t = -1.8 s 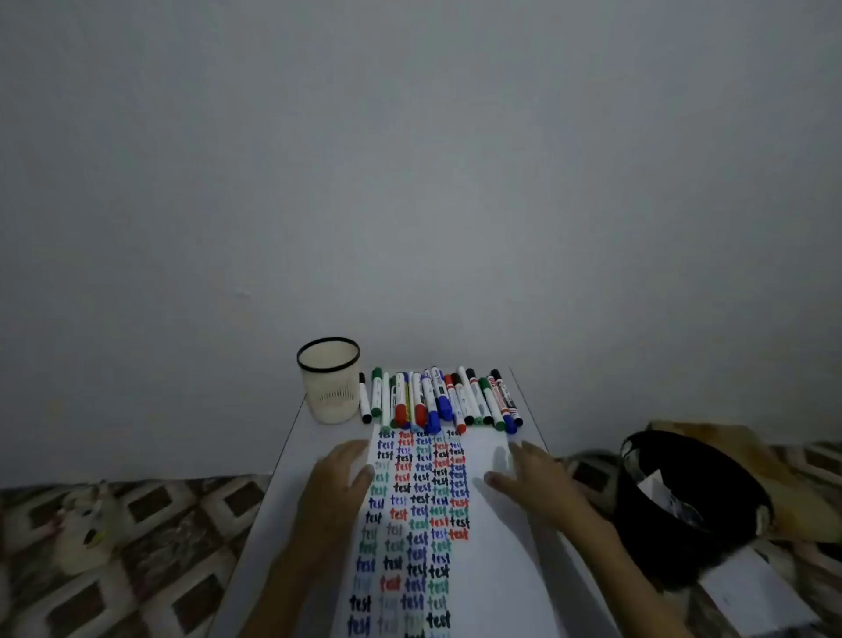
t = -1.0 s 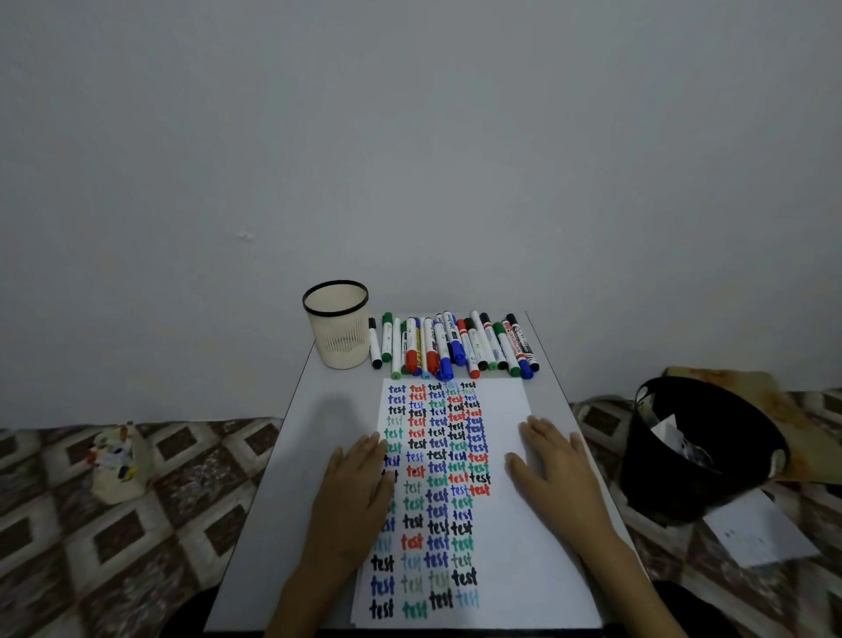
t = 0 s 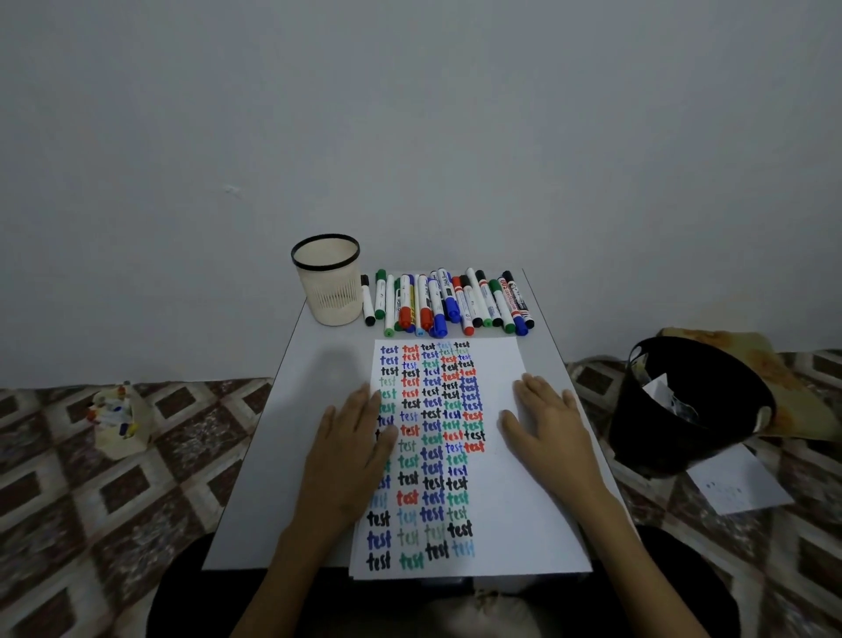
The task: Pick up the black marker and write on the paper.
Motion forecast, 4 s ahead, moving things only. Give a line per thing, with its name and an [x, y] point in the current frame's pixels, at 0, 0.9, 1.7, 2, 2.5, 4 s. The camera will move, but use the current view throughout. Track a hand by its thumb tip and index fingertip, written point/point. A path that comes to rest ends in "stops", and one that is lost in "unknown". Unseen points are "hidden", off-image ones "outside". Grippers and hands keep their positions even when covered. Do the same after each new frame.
white marker with black cap: [520, 300] [525, 310] [469, 396] [484, 399] [481, 387] [521, 415]
left hand: [393, 427]/[376, 382] [394, 428]/[377, 387] [450, 406]/[454, 397] [458, 419]/[462, 422] [458, 426]/[466, 438] [380, 438]/[395, 403]
right hand: [504, 411]/[517, 378] [538, 335]/[539, 330] [519, 370]/[511, 359] [459, 388]/[456, 397] [454, 387]/[449, 392] [473, 431]/[493, 432]

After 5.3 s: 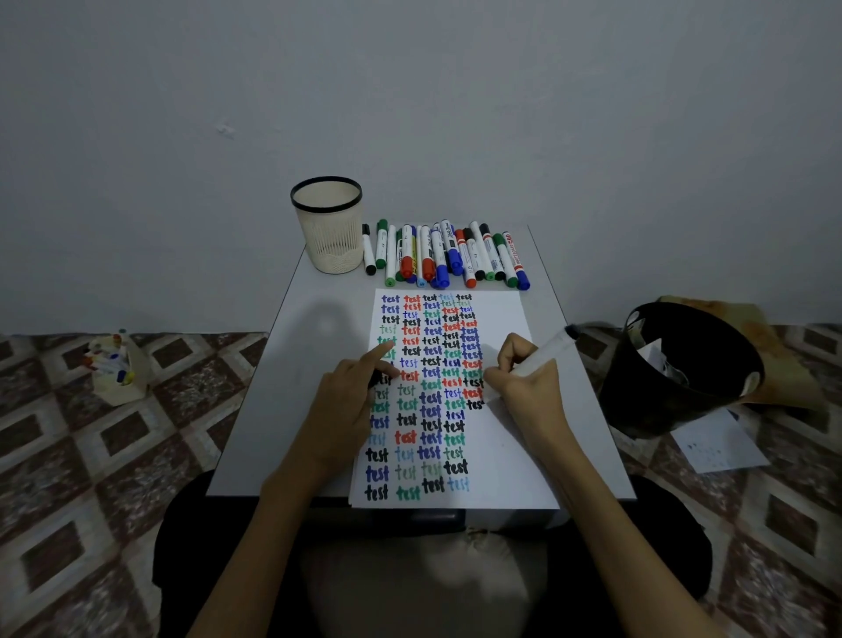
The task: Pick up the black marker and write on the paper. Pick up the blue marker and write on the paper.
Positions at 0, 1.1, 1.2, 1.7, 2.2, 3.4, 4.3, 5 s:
white marker with black cap: [537, 359] [488, 367] [485, 369] [453, 372] [428, 388] [343, 127] [344, 199] [344, 199]
left hand: [370, 386]/[391, 342] [396, 381]/[403, 361] [398, 382]/[408, 361] [393, 379]/[403, 363] [387, 384]/[399, 375] [359, 355]/[344, 324] stops
right hand: [487, 375]/[504, 375] [473, 361]/[484, 360] [469, 362]/[485, 362] [463, 373]/[455, 366] [434, 398]/[432, 385] [354, 143]/[369, 57] [487, 225]/[488, 213] [534, 279]/[541, 275]

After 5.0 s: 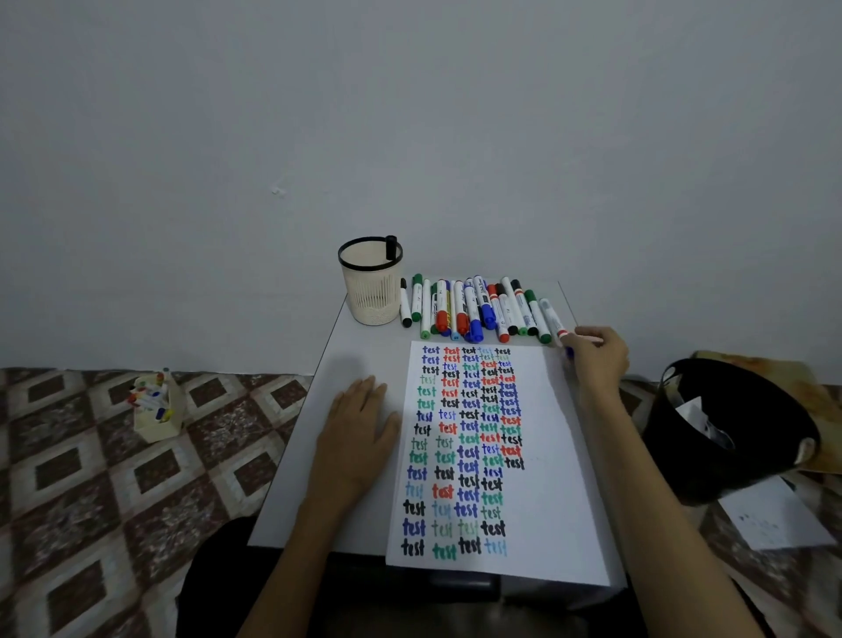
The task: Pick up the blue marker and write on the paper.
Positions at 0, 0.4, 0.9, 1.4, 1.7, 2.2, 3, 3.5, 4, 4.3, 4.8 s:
blue-capped marker with red band: [556, 325] [534, 338] [509, 404] [511, 400] [518, 414] [561, 387] [561, 429] [559, 431] [561, 430] [568, 426] [573, 425]
left hand: [399, 408]/[381, 377] [426, 437]/[421, 393] [447, 431]/[434, 379] [491, 421]/[501, 412] [495, 436]/[506, 448] [457, 416]/[466, 417] [428, 441]/[427, 415] stops
right hand: [567, 337]/[575, 333] [518, 366]/[515, 355] [458, 405]/[468, 412] [460, 393]/[491, 405] [465, 409]/[503, 417] [512, 375]/[523, 386] [502, 441]/[531, 443] [501, 443]/[528, 446] [505, 445]/[532, 445] [512, 441]/[537, 445] [516, 435]/[537, 441]

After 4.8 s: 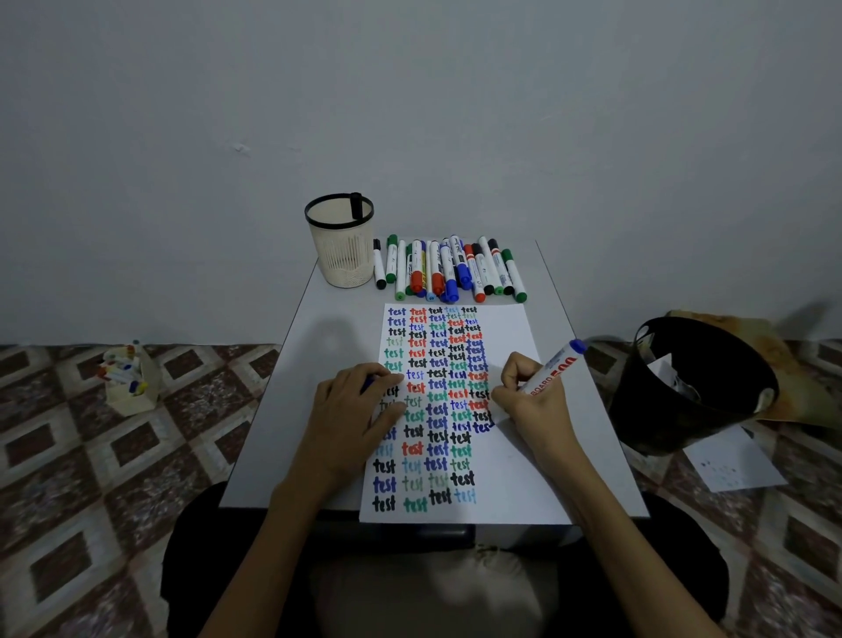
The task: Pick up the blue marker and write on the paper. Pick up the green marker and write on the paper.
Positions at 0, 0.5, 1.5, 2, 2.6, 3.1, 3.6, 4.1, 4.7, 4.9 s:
blue-capped marker with red band: [543, 378] [568, 379] [460, 388] [459, 394] [439, 374] [388, 266] [331, 108] [325, 193] [322, 214] [322, 214]
left hand: [400, 399]/[399, 376] [376, 402]/[387, 362] [400, 389]/[407, 369] [406, 395]/[411, 381] [391, 363]/[395, 346] [352, 385]/[333, 348] stops
right hand: [488, 391]/[508, 395] [495, 367]/[520, 375] [458, 390]/[462, 377] [462, 394]/[464, 380] [439, 375]/[443, 367] [410, 283]/[413, 275] [380, 145]/[400, 79] [365, 198]/[355, 175] [522, 279]/[523, 277] [512, 285]/[525, 295]

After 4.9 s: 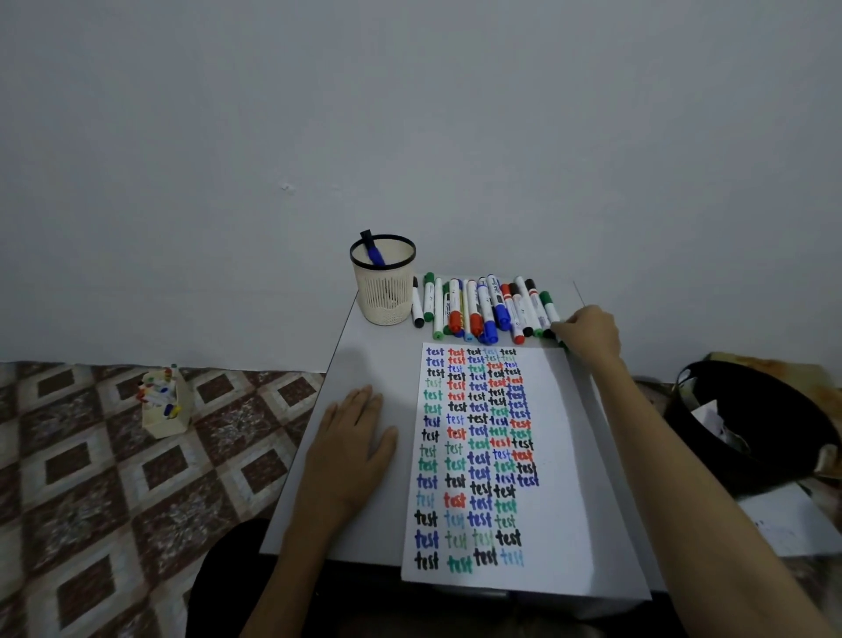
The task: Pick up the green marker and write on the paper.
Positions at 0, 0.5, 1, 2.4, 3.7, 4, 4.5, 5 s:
white marker with green cap: [553, 316] [537, 344] [492, 419] [576, 453] [577, 456] [583, 454] [587, 452] [611, 451]
left hand: [393, 427]/[378, 386] [398, 428]/[379, 387] [468, 434]/[477, 431] [425, 452]/[432, 435] [426, 453]/[431, 435] [425, 454]/[430, 435] [425, 452]/[432, 436] [425, 456]/[425, 418]
right hand: [552, 327]/[566, 338] [556, 350]/[552, 341] [467, 421]/[469, 414] [519, 451]/[552, 465] [525, 460]/[554, 470] [531, 455]/[560, 469] [539, 455]/[561, 466] [546, 435]/[576, 455]

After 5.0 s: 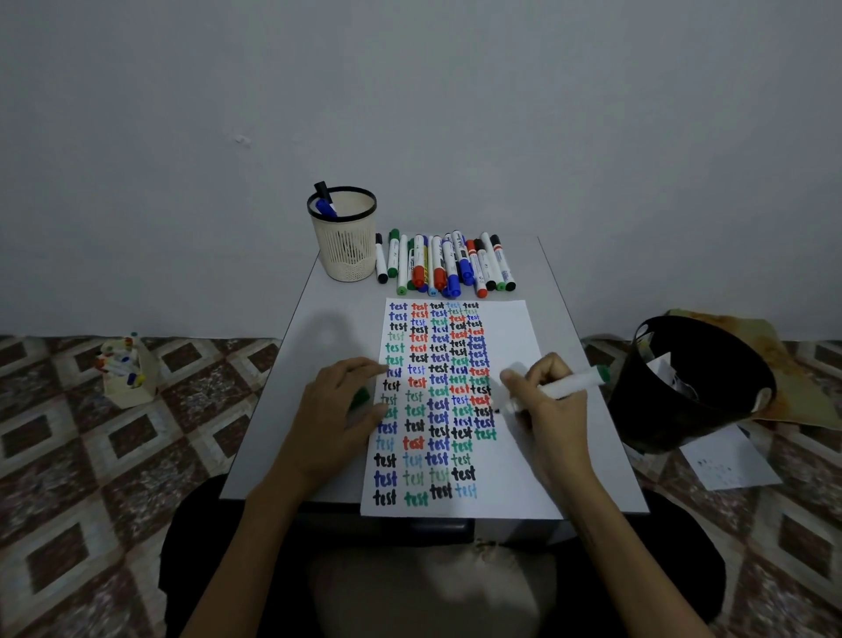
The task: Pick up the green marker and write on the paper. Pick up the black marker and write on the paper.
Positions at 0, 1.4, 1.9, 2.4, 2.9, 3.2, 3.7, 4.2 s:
white marker with green cap: [559, 388] [444, 394] [413, 371] [385, 187] [348, 201] [361, 213] stops
black-capped marker with red band: [503, 262] [503, 262] [503, 262] [503, 262] [503, 262] [507, 262] [514, 262] [485, 316]
left hand: [385, 402]/[385, 367] [405, 383]/[411, 369] [396, 361]/[399, 342] [369, 375]/[360, 340] [376, 375]/[359, 336] [376, 376]/[360, 336] [380, 378]/[361, 338] [390, 371]/[375, 331]
right hand: [501, 378]/[527, 394] [451, 388]/[445, 397] [412, 381]/[403, 367] [384, 198]/[390, 140] [354, 191]/[353, 170] [458, 211]/[457, 192] [527, 275]/[532, 270] [524, 283]/[512, 290]

